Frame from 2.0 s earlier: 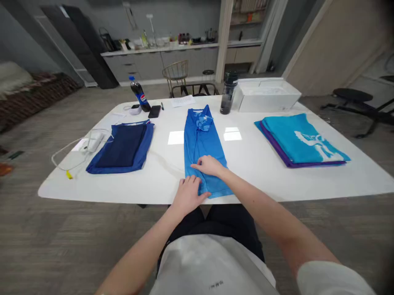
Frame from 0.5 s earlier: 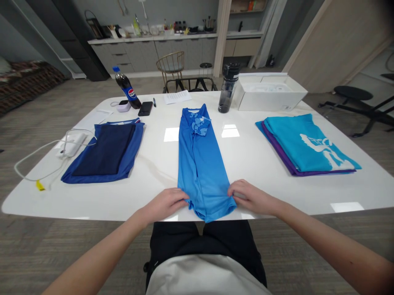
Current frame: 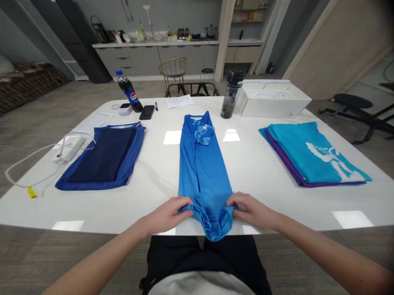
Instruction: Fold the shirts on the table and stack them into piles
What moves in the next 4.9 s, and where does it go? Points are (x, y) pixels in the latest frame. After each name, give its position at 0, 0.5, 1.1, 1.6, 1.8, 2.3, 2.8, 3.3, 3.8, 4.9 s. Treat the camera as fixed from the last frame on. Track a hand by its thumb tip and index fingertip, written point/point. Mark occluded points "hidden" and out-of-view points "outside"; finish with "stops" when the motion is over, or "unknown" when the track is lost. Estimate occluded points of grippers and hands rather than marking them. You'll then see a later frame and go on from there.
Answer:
bright blue T-shirt with white and yellow logos: (204, 168) (203, 157) (201, 139) (201, 143) (201, 141) (201, 142) (201, 137) (282, 168) (352, 195) (307, 160)
left hand: (194, 212)/(195, 212) (194, 148)/(190, 149) (187, 113)/(186, 110) (185, 116)/(185, 111) (185, 112)/(185, 107) (193, 120)/(189, 117) (190, 123)/(192, 122) (294, 141)/(284, 133) (358, 166)/(343, 165) (318, 156)/(310, 143)
right hand: (230, 210)/(229, 211) (208, 150)/(214, 150) (211, 111)/(212, 116) (210, 115)/(211, 115) (210, 111)/(211, 111) (204, 117)/(207, 117) (214, 121)/(212, 119) (366, 141)/(355, 132) outside/(393, 160) (317, 145)/(313, 140)

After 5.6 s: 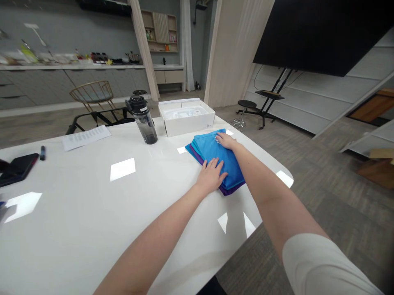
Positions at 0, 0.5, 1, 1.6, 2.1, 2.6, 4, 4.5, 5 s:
navy T-shirt with patterned shoulders: outside outside outside outside outside outside (100, 245) (118, 242) (102, 242)
left hand: (227, 173)/(224, 162) (239, 188)/(232, 169) (138, 203)/(145, 201) outside outside (11, 189)/(18, 190) (14, 290)/outside (118, 206)/(120, 199) (55, 216)/(52, 210)
right hand: (213, 136)/(216, 134) (235, 161)/(233, 154) (146, 195)/(146, 196) outside outside (14, 156)/(22, 147) (137, 217)/(135, 211) (126, 204)/(132, 202) (134, 196)/(142, 195)

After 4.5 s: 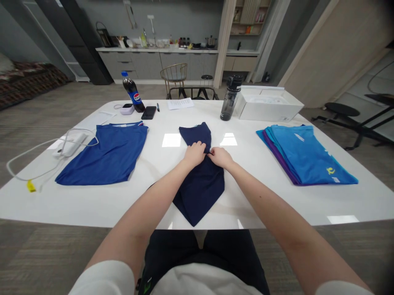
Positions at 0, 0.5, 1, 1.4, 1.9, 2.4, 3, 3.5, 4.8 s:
navy T-shirt with patterned shoulders: (199, 175) (193, 167) (194, 161) (193, 164) (194, 165) (193, 165) (194, 159) (193, 154) (201, 167)
left hand: (206, 153)/(206, 149) (174, 143)/(172, 139) (173, 117)/(176, 117) (169, 133)/(168, 124) (183, 129)/(179, 125) (183, 130)/(179, 125) (185, 125)/(182, 120) (193, 156)/(195, 150) (189, 203)/(185, 199)
right hand: (208, 155)/(210, 156) (216, 151)/(219, 154) (219, 127)/(220, 131) (231, 134)/(236, 128) (233, 126)/(236, 128) (210, 127)/(213, 127) (207, 124)/(210, 120) (196, 161)/(195, 159) (230, 201)/(228, 195)

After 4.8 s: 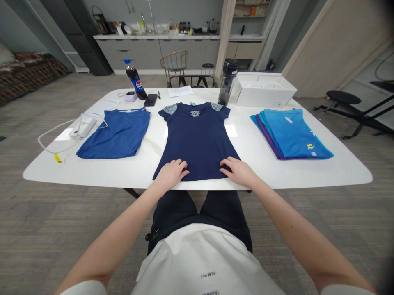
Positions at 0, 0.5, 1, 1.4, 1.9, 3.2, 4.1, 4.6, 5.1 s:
navy T-shirt with patterned shoulders: (196, 140) (197, 142) (198, 139) (198, 139) (200, 139) (188, 140) (185, 140) stops
left hand: (187, 171)/(184, 169) (196, 168)/(194, 155) (197, 152)/(196, 142) (195, 132)/(191, 126) (228, 121)/(222, 120) (199, 129)/(202, 127) (200, 164)/(207, 162) (202, 178)/(203, 176) (177, 131)/(175, 127)
right hand: (221, 169)/(220, 166) (212, 168)/(210, 155) (205, 153)/(205, 143) (214, 127)/(217, 124) (227, 108)/(231, 109) (198, 112)/(197, 110) (206, 141)/(206, 137) (204, 146)/(204, 140) (196, 127)/(197, 124)

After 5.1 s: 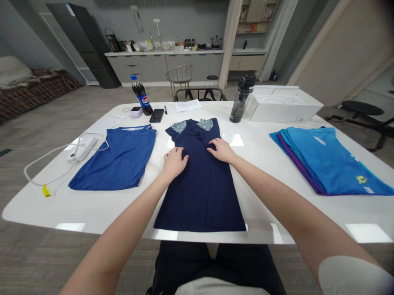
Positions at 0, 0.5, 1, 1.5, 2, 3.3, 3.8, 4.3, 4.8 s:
navy T-shirt with patterned shoulders: (198, 170) (199, 169) (200, 164) (208, 163) (211, 170) (214, 174) (213, 174) (213, 172) (216, 176)
left hand: (186, 156)/(184, 150) (173, 133)/(168, 132) (178, 135)/(171, 126) (202, 130)/(203, 129) (210, 145)/(207, 143) (202, 208)/(203, 197) (217, 211)/(226, 209) (208, 230)/(214, 225) (204, 244)/(221, 245)
right hand: (208, 149)/(209, 145) (179, 126)/(175, 122) (178, 125)/(173, 126) (210, 115)/(206, 114) (214, 128)/(216, 123) (219, 166)/(213, 164) (217, 178)/(215, 166) (223, 220)/(233, 219) (229, 223)/(237, 226)

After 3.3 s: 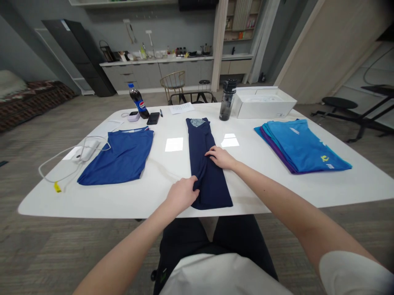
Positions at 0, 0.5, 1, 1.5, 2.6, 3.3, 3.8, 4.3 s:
navy T-shirt with patterned shoulders: (206, 163) (205, 162) (205, 161) (207, 163) (205, 144) (202, 136) stops
left hand: (196, 189)/(197, 181) (208, 189)/(216, 188) (202, 206)/(206, 202) (198, 215)/(212, 215) (196, 133)/(196, 135) (191, 119)/(190, 117) (197, 122)/(198, 120) (198, 131)/(200, 128)
right hand: (211, 157)/(205, 156) (208, 166)/(207, 157) (214, 198)/(223, 197) (219, 200)/(226, 202) (214, 135)/(215, 138) (206, 117)/(207, 120) (201, 120)/(198, 118) (202, 130)/(201, 125)

